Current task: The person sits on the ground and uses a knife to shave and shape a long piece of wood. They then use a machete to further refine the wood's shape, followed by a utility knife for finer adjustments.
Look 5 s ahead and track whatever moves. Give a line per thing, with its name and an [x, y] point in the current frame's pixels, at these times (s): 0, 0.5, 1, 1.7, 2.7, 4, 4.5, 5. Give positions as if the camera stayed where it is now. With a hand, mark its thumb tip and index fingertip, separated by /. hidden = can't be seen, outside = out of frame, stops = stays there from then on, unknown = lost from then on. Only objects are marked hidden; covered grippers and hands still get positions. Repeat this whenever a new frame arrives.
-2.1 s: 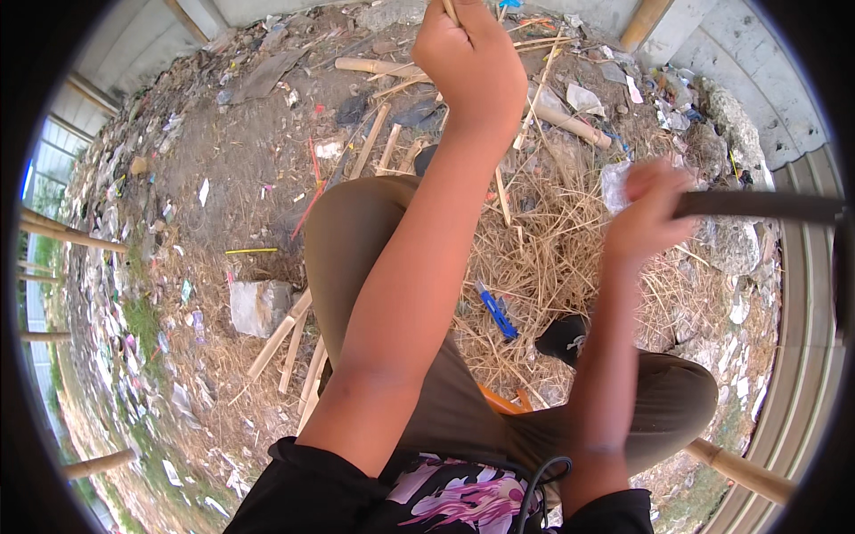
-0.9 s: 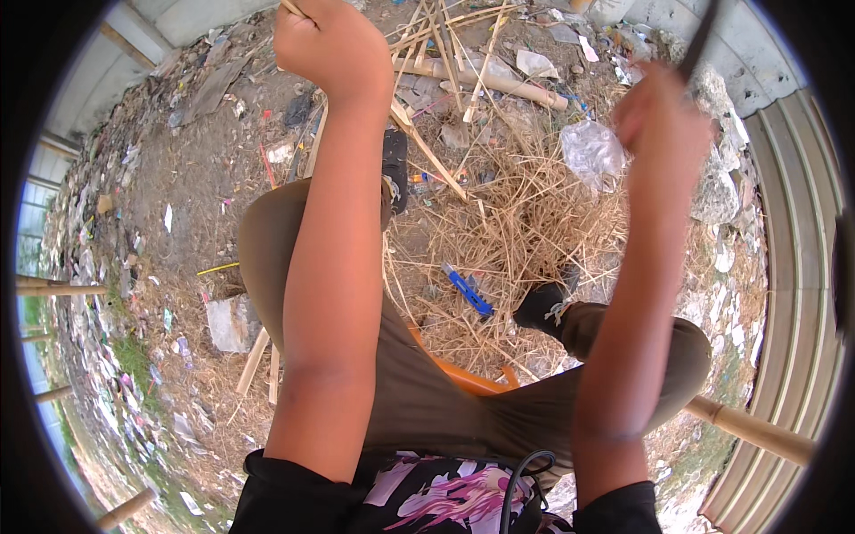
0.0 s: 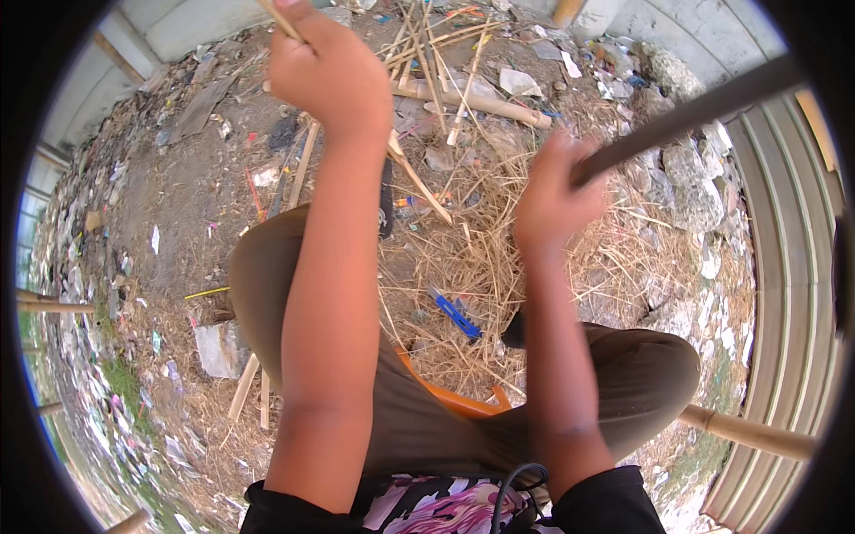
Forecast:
long split bamboo strip: [397, 151] [397, 155] [390, 167] [377, 148] [405, 168] [397, 151] [335, 104] [206, 221]
machete with wooden handle: [668, 124] [641, 46] [495, 192] [528, 166] [465, 261] [461, 269] [460, 258] [492, 252]
left hand: outside/[334, 44] outside/[340, 33] outside/[332, 26] [266, 7]/[315, 50] outside/[355, 20] outside/[344, 38] unknown
right hand: [558, 134]/[552, 157] [581, 72]/[582, 110] [478, 228]/[484, 247] [508, 189]/[519, 215] [468, 284]/[472, 296] [462, 292]/[464, 302] [457, 289]/[463, 298] [489, 282]/[493, 288]

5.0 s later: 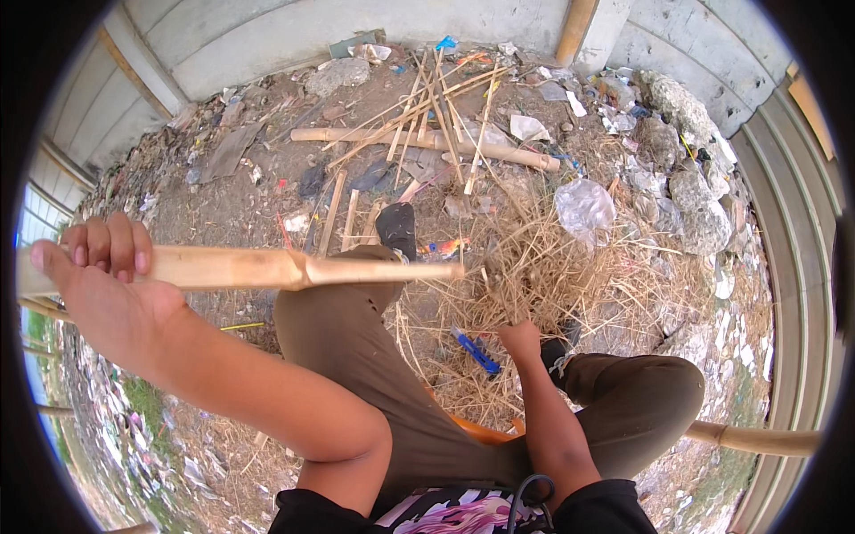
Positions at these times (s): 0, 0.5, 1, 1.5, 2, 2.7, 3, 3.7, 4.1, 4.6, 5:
long split bamboo strip: [267, 268] [346, 204] [391, 209] [404, 218] [472, 235] [529, 254] [548, 269] [516, 240] [529, 225] [510, 225] [462, 216]
machete with wooden handle: [508, 294] [528, 163] [565, 276] [560, 285] [554, 258] [498, 244] [498, 267] [590, 248] [498, 308] [489, 307] [455, 256]
left hand: [43, 248]/[83, 252] [128, 123]/[189, 134] [232, 72]/[295, 70] [213, 59]/[283, 88] [311, 41]/[379, 104] [449, 87]/[475, 153] [516, 110]/[513, 170] [442, 78]/[470, 145] [469, 64]/[486, 129] [437, 67]/[457, 132] [350, 55]/[390, 109]
right hand: [505, 321]/[509, 327] [512, 248]/[513, 265] [542, 300]/[557, 317] [538, 303]/[555, 322] [488, 324]/[490, 344] [488, 326]/[490, 350] [489, 327]/[495, 356] [530, 327]/[529, 357] [484, 342]/[487, 356] [467, 341]/[471, 354] [446, 325]/[451, 349]

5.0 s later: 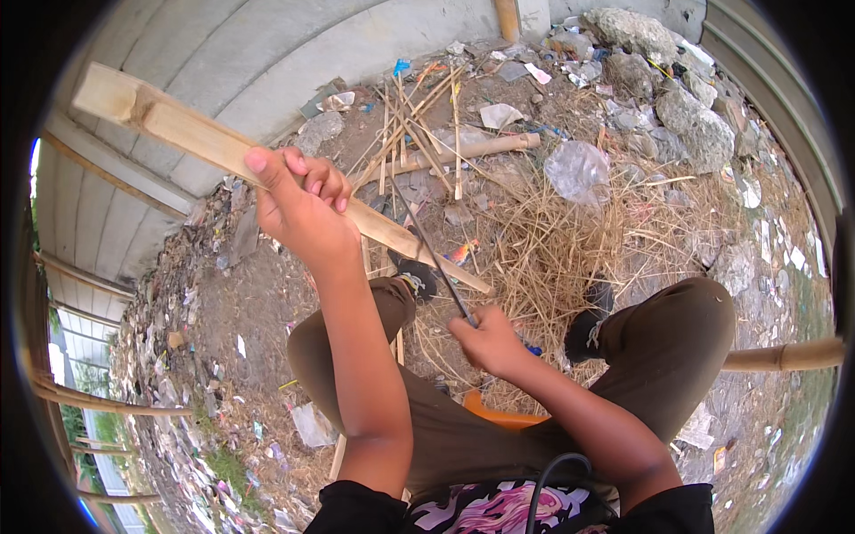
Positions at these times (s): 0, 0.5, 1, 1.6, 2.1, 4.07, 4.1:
long split bamboo strip: [381, 228] [410, 237] [404, 244] [278, 292] stops
machete with wooden handle: [436, 260] [471, 304] [498, 320] [520, 294] stops
blue utility knife: [532, 350] [532, 350] [532, 350] [532, 350] [532, 350] [484, 341] [484, 340]
left hand: [243, 160]/[298, 173] [245, 165]/[306, 190] [245, 169]/[301, 198] [98, 358]/[124, 343] [112, 374]/[128, 363] [102, 377]/[124, 370] [102, 377]/[124, 370]
right hand: [451, 325]/[465, 346] [459, 323]/[472, 346] [488, 336]/[497, 346] [535, 327]/[543, 325] [485, 360]/[514, 309] [487, 353]/[504, 354] [487, 353]/[504, 354]

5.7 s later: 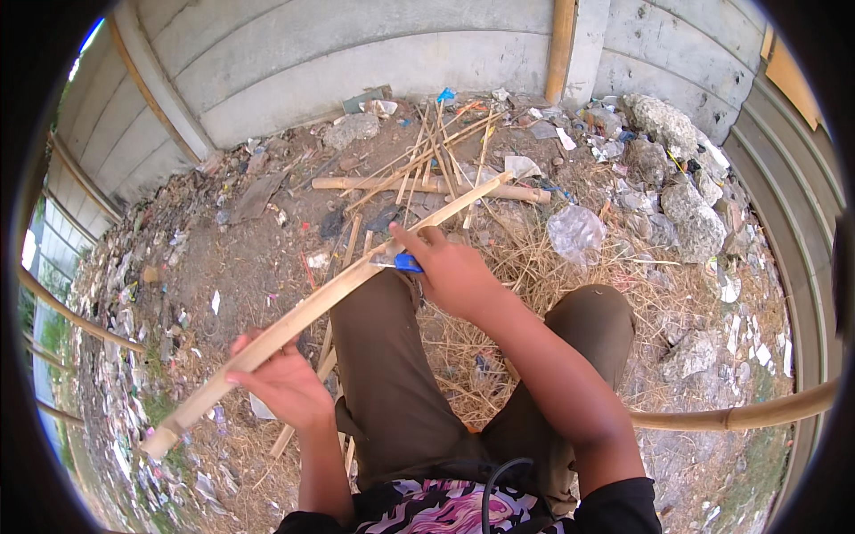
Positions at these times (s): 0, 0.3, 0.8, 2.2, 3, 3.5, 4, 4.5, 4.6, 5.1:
long split bamboo strip: [350, 279] [358, 279] [360, 281] [352, 271] [433, 262] [468, 278] [468, 289] [466, 310] [473, 312] [475, 332]
blue utility knife: [406, 263] [388, 261] [393, 260] [501, 250] [518, 210] [497, 263] [497, 268] [522, 247] [538, 227] [587, 202]
left hand: [227, 380]/[242, 337] [265, 397]/[295, 365] [367, 378]/[338, 350] [350, 313]/[361, 309] [426, 268]/[459, 282] [458, 289]/[477, 301] [463, 312]/[457, 322] [463, 332]/[453, 339] [467, 335]/[457, 340] [467, 353]/[462, 351]
right hand: [422, 269]/[401, 221] [413, 260]/[392, 232] [414, 255]/[402, 237] [513, 171]/[439, 165] [510, 205]/[519, 221] [497, 272]/[518, 277] [497, 277]/[519, 279] [522, 255]/[545, 253] [534, 241]/[556, 240] [586, 205]/[600, 219]

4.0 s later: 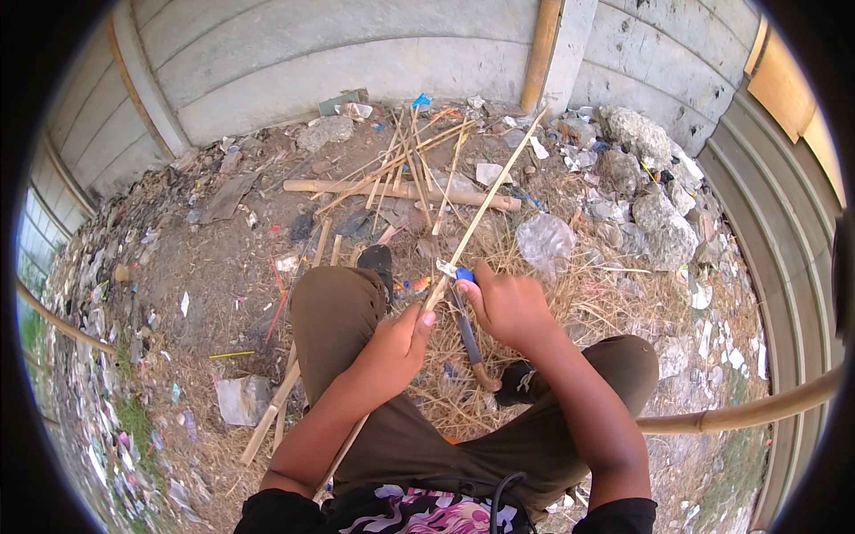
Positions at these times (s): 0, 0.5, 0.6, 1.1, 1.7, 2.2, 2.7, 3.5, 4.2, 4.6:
long split bamboo strip: [436, 295] [434, 316] [441, 318] [443, 338] [426, 359] [431, 351] [470, 284] [457, 297] [467, 359] [443, 307]
blue utility knife: [465, 275] [491, 254] [507, 234] [558, 210] [583, 210] [555, 222] [510, 240] [498, 251] [606, 194] [517, 241]
left hand: [430, 318]/[424, 328] [430, 338]/[421, 345] [435, 342]/[424, 346] [434, 359]/[430, 357] [418, 386]/[408, 388] [416, 368]/[424, 384] [469, 302]/[466, 330] [455, 319]/[443, 338] [450, 383]/[437, 389] [434, 334]/[423, 341]
right hand: [465, 284]/[487, 286] [491, 262]/[514, 260] [503, 248]/[525, 247] [557, 214]/[570, 228] [593, 215]/[604, 229] [621, 184]/[611, 207] [509, 252]/[532, 255] [498, 260]/[529, 259] [602, 195]/[612, 221] [520, 244]/[536, 256]

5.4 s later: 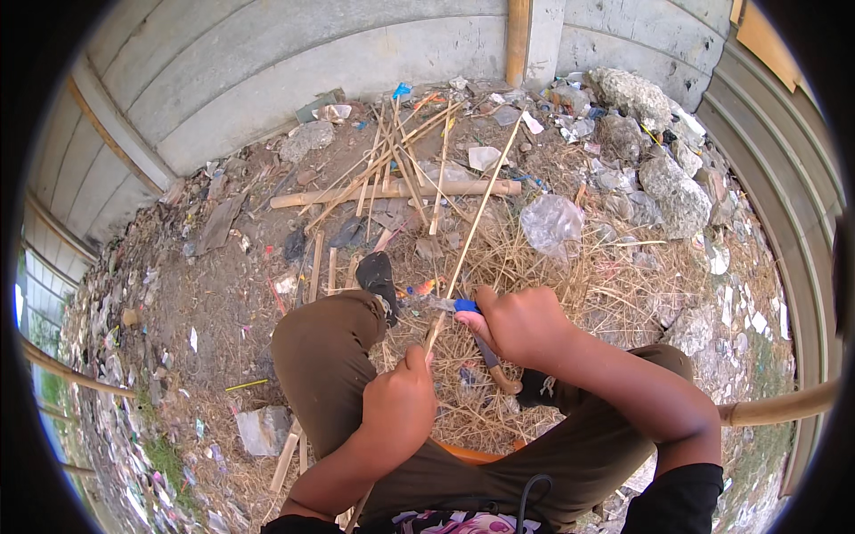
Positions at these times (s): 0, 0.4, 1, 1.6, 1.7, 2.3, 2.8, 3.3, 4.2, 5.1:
long split bamboo strip: [432, 340] [429, 339] [443, 355] [454, 385] [459, 394] [442, 356] [466, 291] [461, 300] [476, 336] [458, 295]
blue utility knife: [465, 307] [462, 305] [504, 256] [578, 195] [593, 195] [553, 221] [501, 253] [494, 259] hidden [493, 259]
left hand: [430, 364]/[418, 370] [427, 370]/[414, 378] [436, 386]/[424, 391] [446, 416]/[433, 417] [443, 424]/[431, 424] [434, 387]/[440, 391] [450, 276]/[481, 316] [469, 319]/[463, 345] [476, 365]/[462, 379] [464, 341]/[458, 341]
right hand: [463, 320]/[496, 312] [461, 321]/[498, 308] [501, 269]/[534, 268] [577, 198]/[596, 219] [589, 196]/[607, 218] [607, 157]/[598, 186] [500, 266]/[524, 267] [489, 277]/[526, 267] [606, 174]/[615, 201] [488, 276]/[514, 267]

